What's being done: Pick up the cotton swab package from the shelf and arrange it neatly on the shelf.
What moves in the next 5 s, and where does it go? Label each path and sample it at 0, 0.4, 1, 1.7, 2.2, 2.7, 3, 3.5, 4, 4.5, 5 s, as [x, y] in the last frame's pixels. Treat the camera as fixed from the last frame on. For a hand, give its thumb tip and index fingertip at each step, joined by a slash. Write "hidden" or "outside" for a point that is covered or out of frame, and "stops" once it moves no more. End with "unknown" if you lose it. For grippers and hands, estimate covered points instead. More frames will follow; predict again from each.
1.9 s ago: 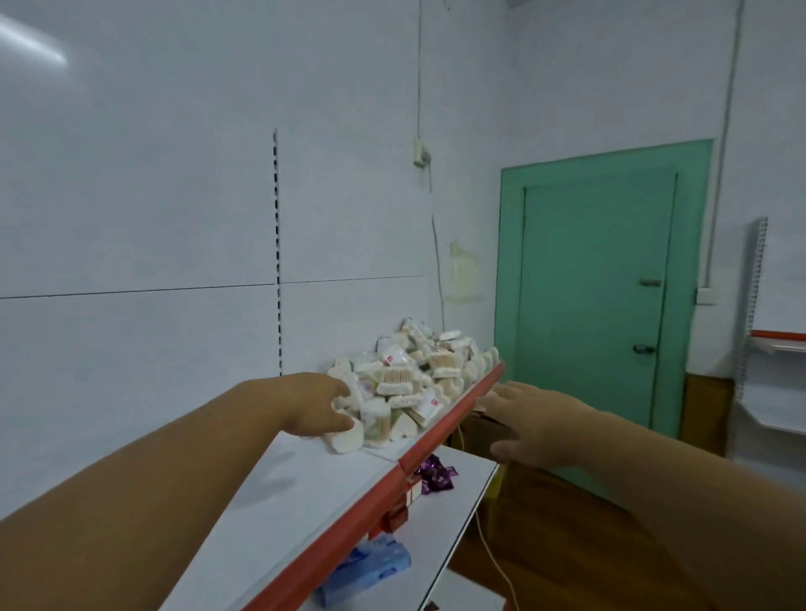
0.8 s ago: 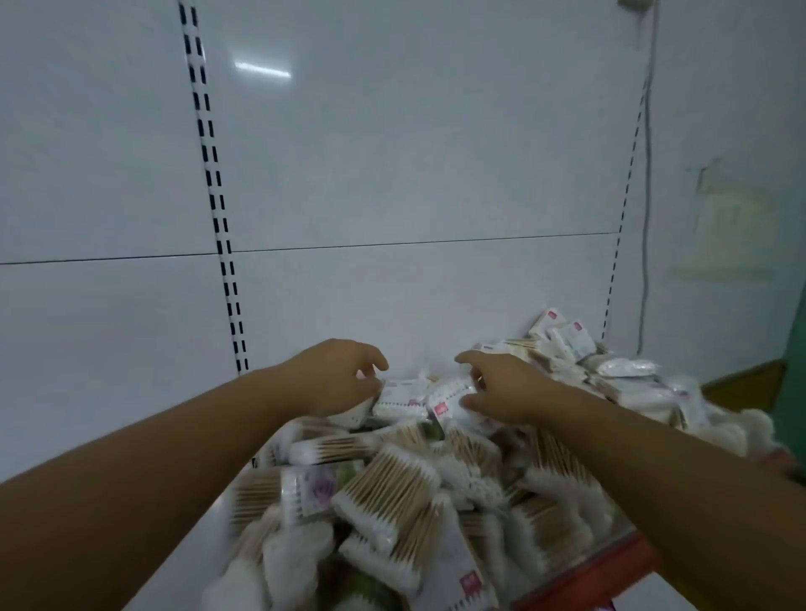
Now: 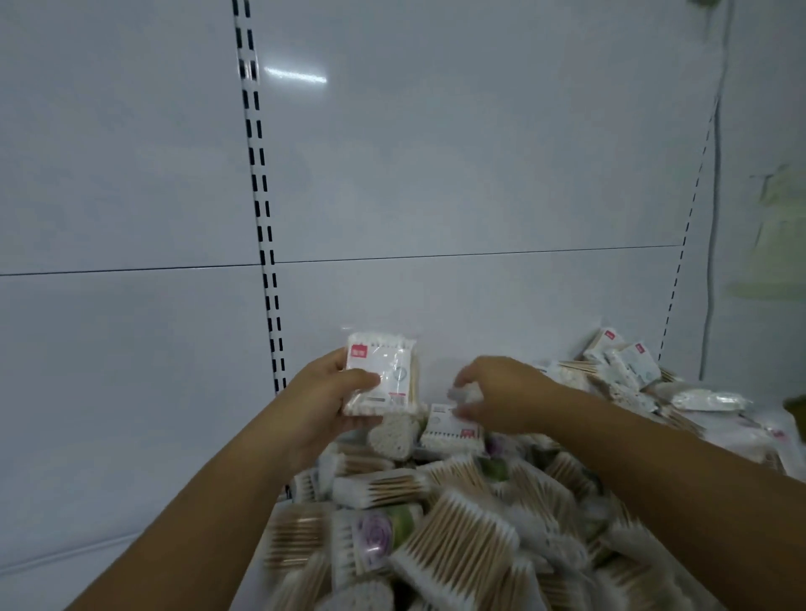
flat cotton swab packet with red logo: [380, 373] [359, 385] [354, 390] [304, 377] [283, 370] [322, 462] outside hidden hidden hidden hidden
flat cotton swab packet with red logo: [453, 430] [447, 426] [406, 339] [329, 352] [318, 348] [365, 448] outside hidden hidden hidden hidden
flat cotton swab packet with red logo: [382, 488] [382, 488] [382, 488] [376, 490] [423, 365] [460, 457] outside hidden hidden hidden hidden
left hand: [376, 382]/[388, 364] [357, 389]/[369, 372] [353, 391]/[369, 381] [321, 372]/[333, 346] [312, 362]/[315, 346] [389, 499]/[388, 426] outside unknown
right hand: [447, 405]/[452, 377] [436, 447]/[449, 411] [425, 357]/[413, 337] [409, 488]/[373, 463] [462, 366]/[441, 353] [462, 432]/[501, 342] outside unknown

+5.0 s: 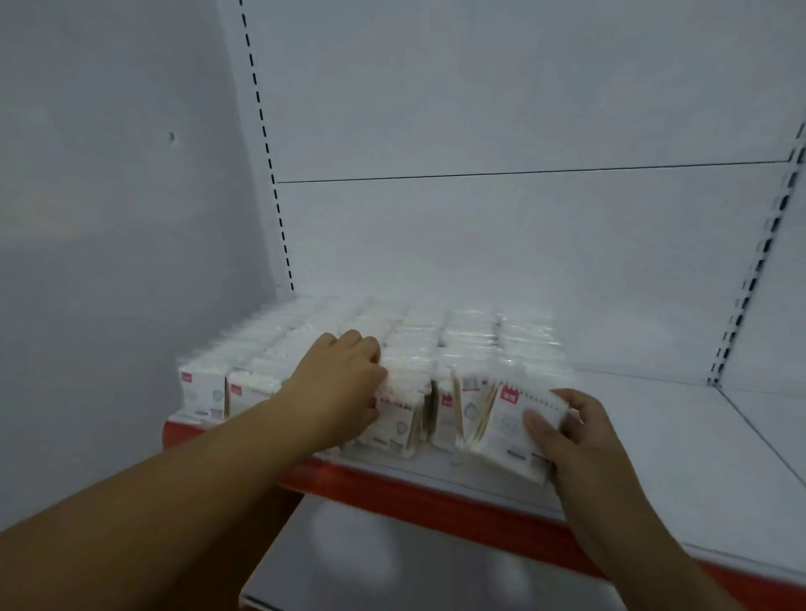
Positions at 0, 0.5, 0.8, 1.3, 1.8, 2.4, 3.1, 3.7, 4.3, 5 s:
flat cotton swab packet with red logo: [390, 419] [307, 419] [307, 419] [307, 419] [307, 419] [307, 419] [307, 419] hidden hidden hidden
flat cotton swab packet with red logo: [472, 409] [455, 415] [411, 428] [437, 375] [471, 415] [480, 436] [480, 436] hidden hidden hidden
flat cotton swab packet with red logo: [519, 428] [502, 434] [465, 431] [539, 396] [533, 418] [540, 451] [533, 446] hidden hidden hidden
left hand: [391, 397]/[391, 367] [380, 358]/[390, 350] [436, 403]/[473, 361] [421, 389]/[418, 334] [491, 422]/[502, 365] [487, 455]/[494, 357] [497, 423]/[493, 342] outside unknown
right hand: [524, 412]/[537, 394] [509, 424]/[522, 407] [472, 417]/[485, 385] [542, 389]/[557, 357] [541, 407]/[553, 383] [522, 455]/[547, 368] [530, 392]/[531, 341] outside unknown

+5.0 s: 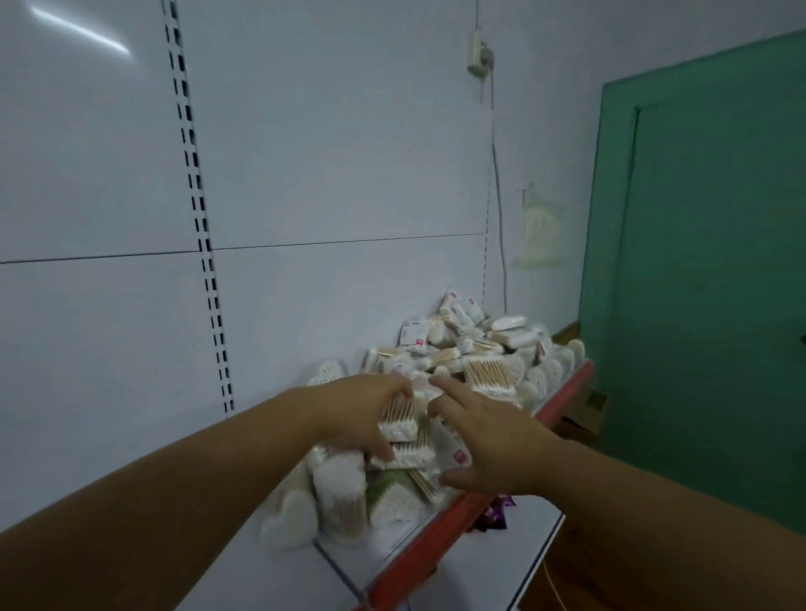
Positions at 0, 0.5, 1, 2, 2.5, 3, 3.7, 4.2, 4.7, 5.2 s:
flat cotton swab packet with red logo: [398, 418] [419, 375] [347, 338] [363, 317] [348, 324] [357, 324] hidden hidden hidden hidden
flat cotton swab packet with red logo: [405, 451] [409, 444] [400, 357] [382, 338] [369, 345] [360, 347] hidden hidden hidden hidden
flat cotton swab packet with red logo: [490, 377] [490, 377] [490, 377] [476, 383] [475, 387] [447, 339] hidden hidden hidden hidden
left hand: [397, 454]/[414, 388] [392, 389]/[393, 369] [319, 327]/[331, 339] [374, 350]/[372, 327] [360, 355]/[360, 334] [354, 366]/[338, 332] unknown
right hand: [435, 474]/[420, 408] [434, 447]/[423, 424] [412, 348]/[431, 364] [465, 403]/[460, 361] [495, 394]/[460, 357] [464, 335]/[448, 322] unknown

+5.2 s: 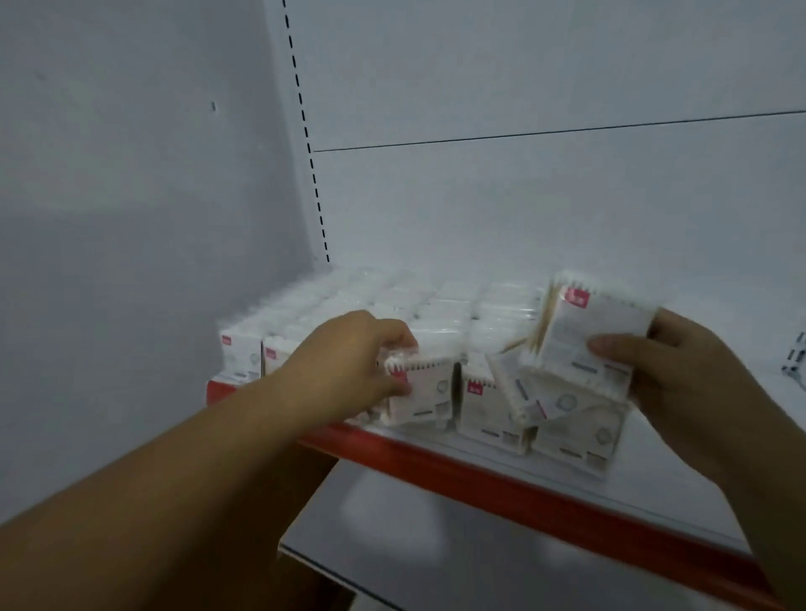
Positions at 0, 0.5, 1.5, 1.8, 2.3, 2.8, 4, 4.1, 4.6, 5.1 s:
flat cotton swab packet with red logo: [418, 388] [364, 395] [374, 376] [374, 376] [374, 376] [374, 376] hidden hidden hidden hidden
flat cotton swab packet with red logo: [535, 391] [473, 414] [502, 424] [483, 422] [483, 422] [483, 422] hidden hidden hidden hidden
flat cotton swab packet with red logo: [592, 335] [477, 375] [587, 443] [572, 446] [556, 442] [556, 442] hidden hidden hidden hidden
left hand: [417, 384]/[421, 346] [420, 382]/[440, 346] [507, 427]/[532, 346] [505, 430]/[529, 346] [441, 417]/[489, 331] [513, 389]/[543, 297] unknown
right hand: [594, 352]/[576, 324] [454, 380]/[468, 347] [577, 455]/[592, 398] [556, 454]/[582, 404] [511, 449]/[536, 348] [567, 411]/[584, 312] unknown

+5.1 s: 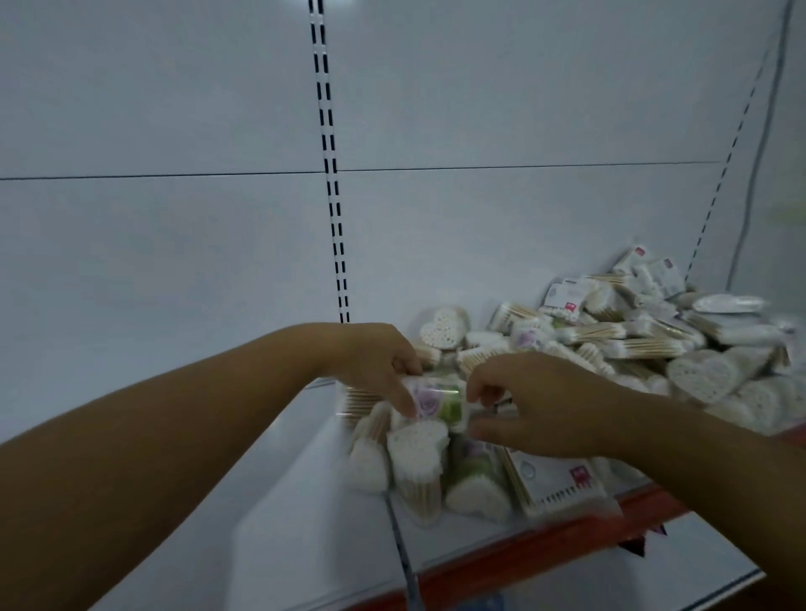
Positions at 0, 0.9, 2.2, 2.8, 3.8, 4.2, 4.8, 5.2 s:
heart-shaped cotton swab tub: [433, 402] [224, 357] outside outside outside stops
heart-shaped cotton swab tub: [418, 466] [326, 348] outside outside outside stops
heart-shaped cotton swab tub: [369, 454] [369, 454] [369, 454] [369, 454] [369, 454] [369, 454] [369, 456] [390, 441]
left hand: [419, 409]/[417, 385] [210, 340]/[243, 306] outside outside outside outside [343, 489]/[370, 423] [392, 471]/[390, 394]
right hand: [459, 421]/[460, 395] [309, 330]/[304, 317] outside outside outside [89, 525]/[128, 452] [500, 527]/[492, 474] [430, 434]/[425, 402]

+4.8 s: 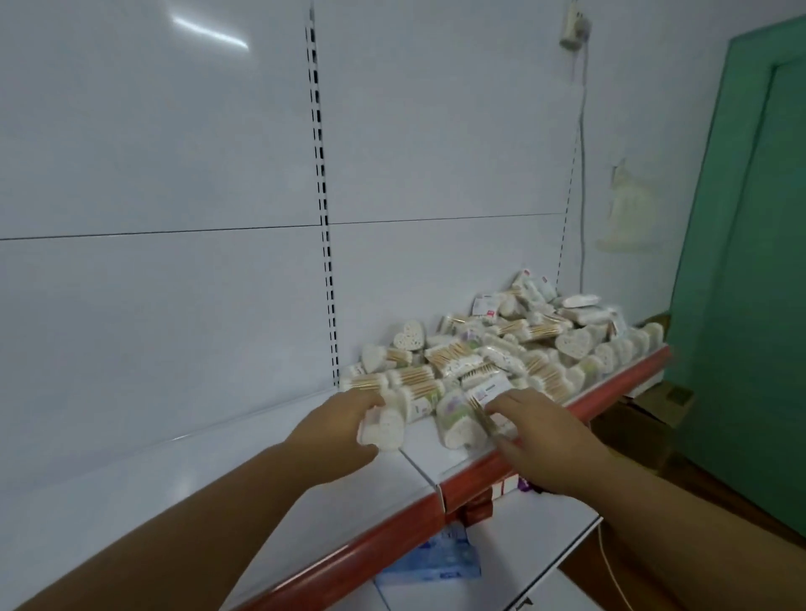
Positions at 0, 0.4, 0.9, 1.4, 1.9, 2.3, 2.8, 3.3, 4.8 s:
heart-shaped cotton swab tub: [382, 427] [388, 420] [288, 413] outside outside outside outside hidden outside
heart-shaped cotton swab tub: [417, 399] [407, 401] [372, 386] [52, 485] outside outside outside stops
heart-shaped cotton swab tub: hidden hidden hidden hidden hidden hidden hidden [397, 388] outside
heart-shaped cotton swab tub: [365, 384] [365, 384] [365, 384] [365, 384] [365, 384] [365, 384] [365, 384] [365, 384] [235, 447]
left hand: [378, 443]/[386, 397] [401, 433]/[388, 381] [272, 390]/[284, 394] outside outside outside outside [302, 424]/[309, 402] [9, 506]/[32, 472]
right hand: [488, 428]/[476, 404] [421, 404]/[412, 385] [375, 391]/[371, 375] [71, 492]/[73, 468] outside outside/[9, 452] [37, 492]/[40, 421] [354, 447]/[355, 430] [167, 419]/[194, 437]

